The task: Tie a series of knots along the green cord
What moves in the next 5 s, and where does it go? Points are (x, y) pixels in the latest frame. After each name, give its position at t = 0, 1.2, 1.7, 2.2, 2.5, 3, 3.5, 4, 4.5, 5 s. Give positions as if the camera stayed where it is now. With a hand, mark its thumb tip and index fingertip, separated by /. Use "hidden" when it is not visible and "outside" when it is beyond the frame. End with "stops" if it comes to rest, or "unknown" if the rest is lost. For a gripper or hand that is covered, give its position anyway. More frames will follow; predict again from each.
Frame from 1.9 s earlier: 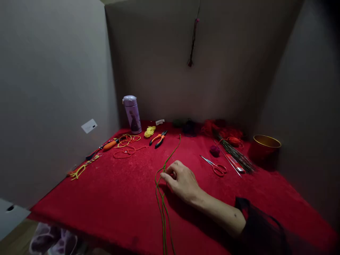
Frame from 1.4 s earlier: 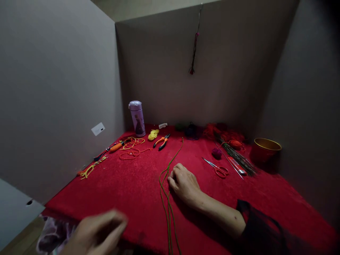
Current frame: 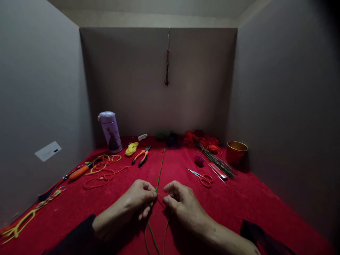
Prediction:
green cord: (156, 191) (163, 186) (165, 190) (166, 188) (166, 187) (167, 186) (169, 187) stops
left hand: (160, 193)/(155, 199) (167, 190)/(162, 195) (161, 195)/(163, 198) (161, 192)/(167, 197) (168, 208)/(174, 214) (172, 189)/(172, 194) (170, 191)/(171, 197) (171, 188)/(167, 193) (169, 186)/(164, 192) (169, 189)/(168, 194)
right hand: (168, 198)/(165, 194) (163, 187)/(165, 194) (167, 191)/(174, 197) (168, 189)/(175, 194) (168, 190)/(172, 197) (167, 194)/(169, 200) (169, 191)/(173, 196) (171, 190)/(173, 197) (165, 206)/(167, 219) (172, 188)/(172, 197)

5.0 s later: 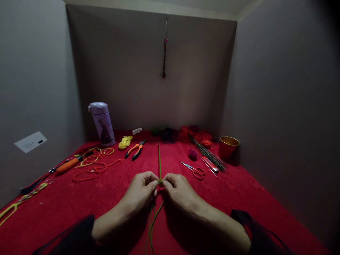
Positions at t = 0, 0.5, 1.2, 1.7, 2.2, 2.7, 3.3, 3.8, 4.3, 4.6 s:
left hand: (161, 181)/(160, 186) (157, 187)/(160, 191) (162, 179)/(164, 184) (163, 183)/(158, 189) (162, 178)/(155, 187) (163, 179)/(158, 188) (162, 183)/(158, 188) (159, 185)/(161, 190) (162, 199)/(161, 211) (160, 180)/(160, 181)
right hand: (165, 181)/(164, 189) (161, 184)/(167, 192) (159, 187)/(163, 190) (163, 184)/(165, 191) (150, 225)/(154, 229) (160, 174)/(159, 181) (161, 183)/(163, 192) (160, 182)/(166, 188) (164, 191)/(167, 193) (160, 189)/(164, 192)

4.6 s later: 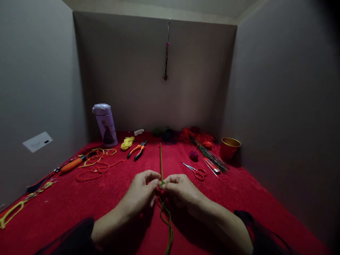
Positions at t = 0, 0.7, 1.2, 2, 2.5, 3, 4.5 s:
left hand: (163, 180)/(162, 181) (165, 183)/(160, 189) (165, 179)/(160, 186) (160, 185)/(162, 191) (161, 194)/(161, 205) (166, 188)/(166, 191) (161, 176)/(156, 182)
right hand: (162, 189)/(166, 191) (163, 189)/(165, 195) (165, 179)/(162, 182) (163, 187)/(167, 191) (165, 191)/(166, 192) (162, 192)/(164, 192) (162, 214)/(159, 217)

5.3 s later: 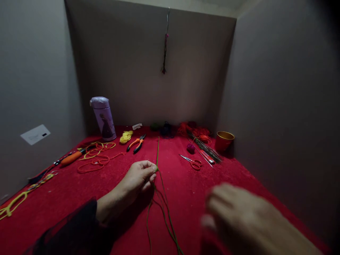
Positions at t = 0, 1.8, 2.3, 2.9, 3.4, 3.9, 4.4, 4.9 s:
green cord: (157, 169) (160, 173) (160, 173) (158, 172) (160, 171) (160, 175) stops
left hand: (160, 167)/(155, 172) (156, 168)/(158, 165) (163, 174)/(160, 181) (162, 169)/(157, 179) (163, 173)/(160, 179) (157, 175)/(158, 181) (161, 183)/(159, 192) (163, 178)/(163, 179)

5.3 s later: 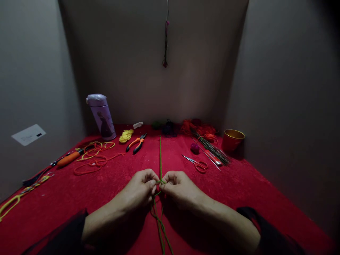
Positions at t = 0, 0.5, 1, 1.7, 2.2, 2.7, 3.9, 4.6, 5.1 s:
left hand: (163, 181)/(159, 184) (164, 177)/(157, 186) (163, 175)/(155, 184) (163, 175)/(155, 182) (162, 174)/(155, 181) (159, 174)/(153, 183) (155, 186)/(157, 192) (165, 183)/(163, 187) (162, 179)/(156, 185)
right hand: (162, 187)/(163, 189) (157, 201)/(160, 208) (189, 202)/outside unknown

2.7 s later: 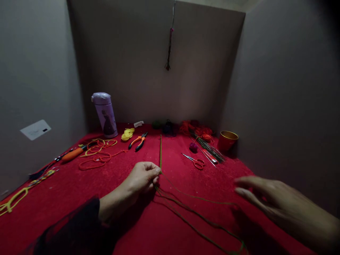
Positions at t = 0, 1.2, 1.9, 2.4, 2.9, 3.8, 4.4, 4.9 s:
left hand: (163, 168)/(158, 176) (159, 179)/(160, 185) (169, 175)/(166, 179) (165, 172)/(160, 178) (167, 172)/(159, 179) (160, 178)/(160, 182) (164, 189)/(163, 199) (147, 184)/(125, 188)
right hand: (238, 188)/(236, 185) (160, 171)/(169, 178) (163, 177)/(167, 179) (165, 174)/(168, 183) (177, 254)/outside (163, 181)/(166, 186) (166, 182)/(167, 186) (162, 180)/(166, 184)

